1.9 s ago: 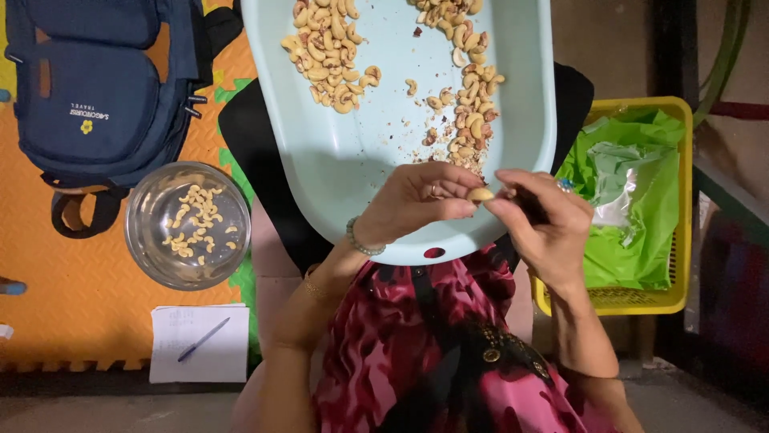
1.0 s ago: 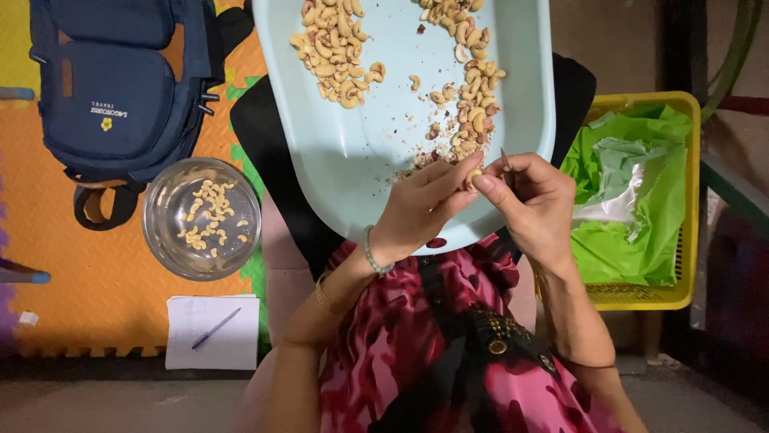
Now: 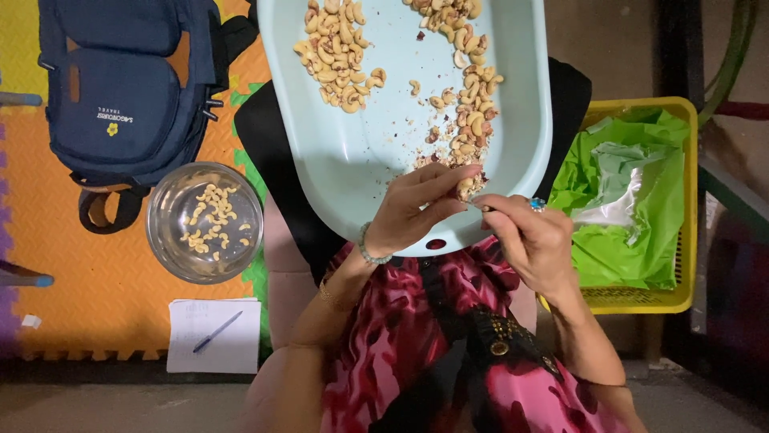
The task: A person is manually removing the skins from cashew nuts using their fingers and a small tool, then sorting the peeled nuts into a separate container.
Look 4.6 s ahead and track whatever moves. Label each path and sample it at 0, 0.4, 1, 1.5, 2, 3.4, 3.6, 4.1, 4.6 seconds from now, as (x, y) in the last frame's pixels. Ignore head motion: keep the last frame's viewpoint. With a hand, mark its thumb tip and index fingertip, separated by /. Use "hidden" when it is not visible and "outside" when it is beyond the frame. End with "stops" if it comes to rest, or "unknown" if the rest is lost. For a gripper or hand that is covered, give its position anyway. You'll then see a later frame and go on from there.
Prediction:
small black-handled knife: (490, 209) (487, 210) (489, 206) (513, 197) (496, 213) (524, 223) (527, 223) (527, 222) (520, 217)
left hand: (461, 202)/(473, 164) (464, 208)/(474, 171) (469, 210)/(481, 172) (469, 214)/(482, 179) (463, 212)/(470, 178) (459, 216)/(465, 191) (458, 216)/(463, 190) (459, 213)/(462, 187) (456, 208)/(456, 183)
right hand: (487, 213)/(477, 200) (485, 215)/(476, 206) (489, 209)/(477, 207) (478, 199)/(487, 192) (493, 218)/(484, 207) (482, 218)/(481, 212) (481, 212)/(480, 210) (481, 208)/(477, 205) (475, 200)/(471, 195)

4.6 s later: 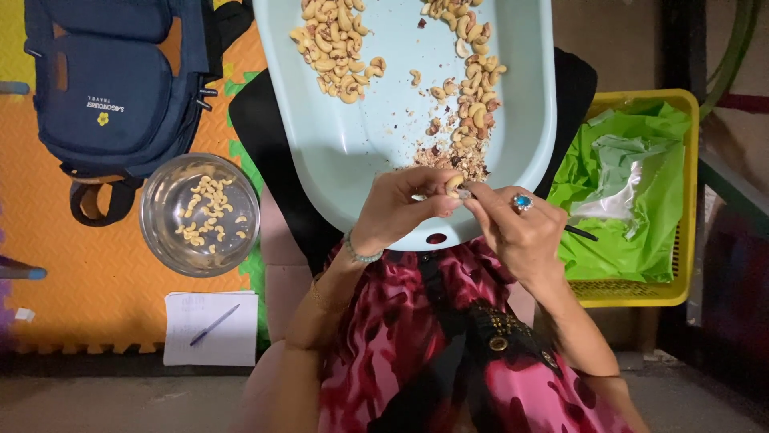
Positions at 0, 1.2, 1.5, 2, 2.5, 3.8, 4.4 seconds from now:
small black-handled knife: (519, 213) (519, 213) (511, 201) (510, 199) (492, 208) (520, 214) (520, 210)
cashew nut: (454, 184) (456, 183) (460, 192) (460, 195) (456, 185) (204, 186) hidden
left hand: (455, 203)/(455, 177) (455, 204)/(456, 173) (452, 204)/(463, 188) (445, 198)/(458, 183) (452, 208)/(458, 173) (215, 194)/(192, 180) (318, 94)/(302, 73)
right hand: (474, 195)/(470, 190) (474, 190)/(474, 183) (470, 194)/(477, 180) (473, 193)/(474, 187) (475, 211)/(469, 200) (477, 192)/(475, 165) (476, 193)/(481, 185)

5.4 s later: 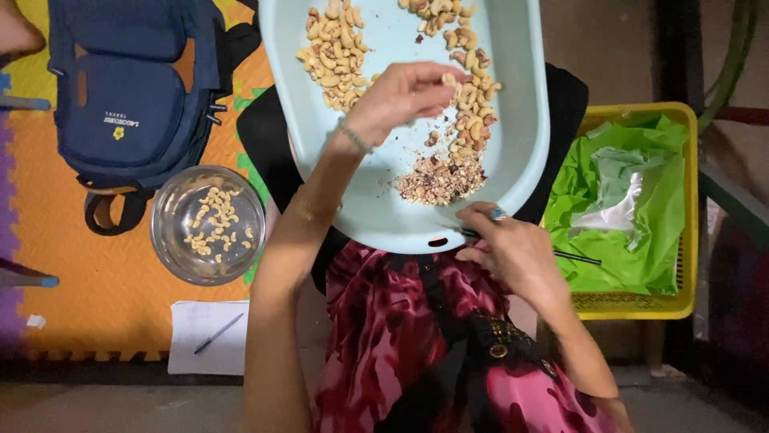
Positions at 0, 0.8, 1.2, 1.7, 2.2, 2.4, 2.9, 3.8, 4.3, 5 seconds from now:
light blue plastic basin: (408, 106) (409, 121) (410, 125) stops
small black-handled knife: (523, 244) (563, 184) (564, 188) (587, 199) (573, 214) (570, 210) (566, 202) (517, 187) (512, 191) (504, 205)
cashew nut: (452, 83) (293, 140) (287, 138) (190, 223) hidden hidden hidden hidden hidden hidden
cashew nut: hidden hidden hidden hidden hidden hidden (499, 148) (481, 166) (477, 169) (475, 175)
left hand: (454, 95)/(467, 76) (298, 145)/(292, 122) (290, 141)/(282, 119) (207, 214)/(175, 209) (477, 151)/(482, 127) (480, 142)/(481, 135) (495, 152)/(498, 143) (473, 191)/(491, 152) stops
right hand: (466, 256)/(464, 213) (544, 175)/(553, 147) (547, 179)/(558, 149) (568, 189)/(585, 147) (539, 201)/(562, 164) (542, 197)/(559, 165) (544, 193)/(554, 164) (508, 188)/(498, 167) (509, 193)/(493, 175) (502, 207)/(485, 193)

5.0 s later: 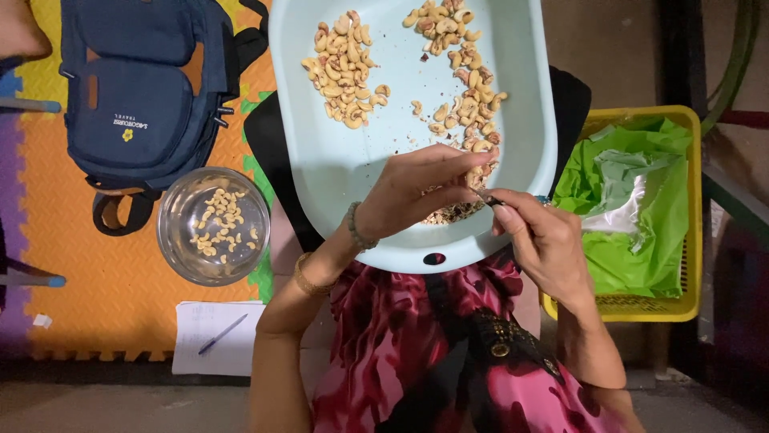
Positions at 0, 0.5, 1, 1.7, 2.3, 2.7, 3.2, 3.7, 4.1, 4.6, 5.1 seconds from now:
small black-handled knife: (505, 207) (503, 208) (502, 208) (505, 203) (520, 220) (524, 219) (505, 205) (508, 213) (515, 220) (526, 215) (522, 216)
cashew nut: (475, 178) (473, 184) (471, 187) (464, 181) (466, 184) (464, 188) (452, 184) (459, 188) stops
left hand: (474, 195)/(488, 153) (471, 198)/(485, 165) (466, 205)/(479, 166) (459, 201)/(470, 161) (463, 203)/(473, 167) (462, 205)/(471, 170) (448, 203)/(462, 173) (454, 209)/(465, 172) (460, 204)/(466, 164) (456, 206)/(468, 176) (454, 198)/(465, 171)

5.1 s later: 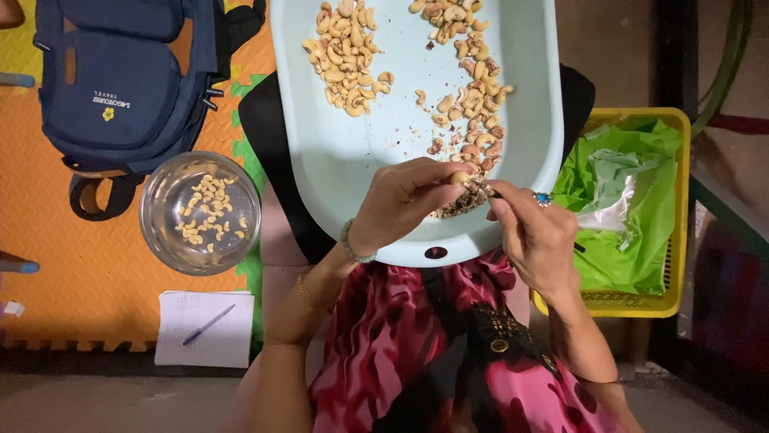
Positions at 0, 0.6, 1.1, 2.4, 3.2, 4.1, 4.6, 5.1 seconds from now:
small black-handled knife: (521, 213) (518, 217) (515, 199) (534, 184) (534, 188) (530, 192) (532, 212) (530, 215)
cashew nut: hidden hidden hidden hidden (492, 178) (486, 189) (477, 182) (475, 182)
left hand: (455, 193)/(466, 165) (464, 201)/(476, 179) (452, 203)/(458, 190) (466, 106)/(463, 106) (485, 185)/(497, 168) (479, 211)/(481, 180) (475, 202)/(474, 172) (472, 196)/(469, 169)
right hand: (498, 198)/(486, 187) (490, 203)/(478, 192) (509, 201)/(502, 189) (527, 185)/(527, 166) (508, 180)/(508, 172) (497, 192)/(497, 180) (508, 195)/(501, 175) (502, 198)/(496, 181)

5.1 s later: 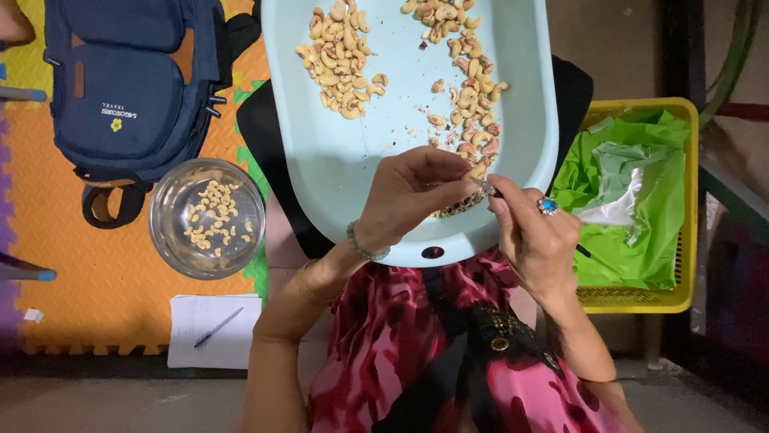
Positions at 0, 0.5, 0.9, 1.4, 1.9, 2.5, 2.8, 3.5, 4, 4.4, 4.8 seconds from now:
cashew nut: (470, 183) (468, 182) (466, 181) (476, 193) (468, 187) (467, 190) (471, 193) (471, 197) (467, 200) (468, 204) hidden
left hand: (467, 197)/(464, 170) (463, 196)/(460, 176) (463, 199)/(458, 178) (468, 211)/(468, 190) (461, 199)/(464, 182) (463, 205)/(462, 187) (464, 205)/(463, 189) (465, 208)/(464, 198) (461, 198)/(466, 180) (460, 204)/(465, 184) (380, 219)/(388, 225)
right hand: (498, 198)/(491, 180) (497, 196)/(489, 179) (492, 194)/(484, 179) (483, 197)/(486, 183) (496, 205)/(486, 190) (491, 201)/(481, 188) (504, 199)/(493, 191) (500, 200)/(488, 192) (500, 207)/(489, 197) (495, 209)/(484, 199) (513, 198)/(498, 190)

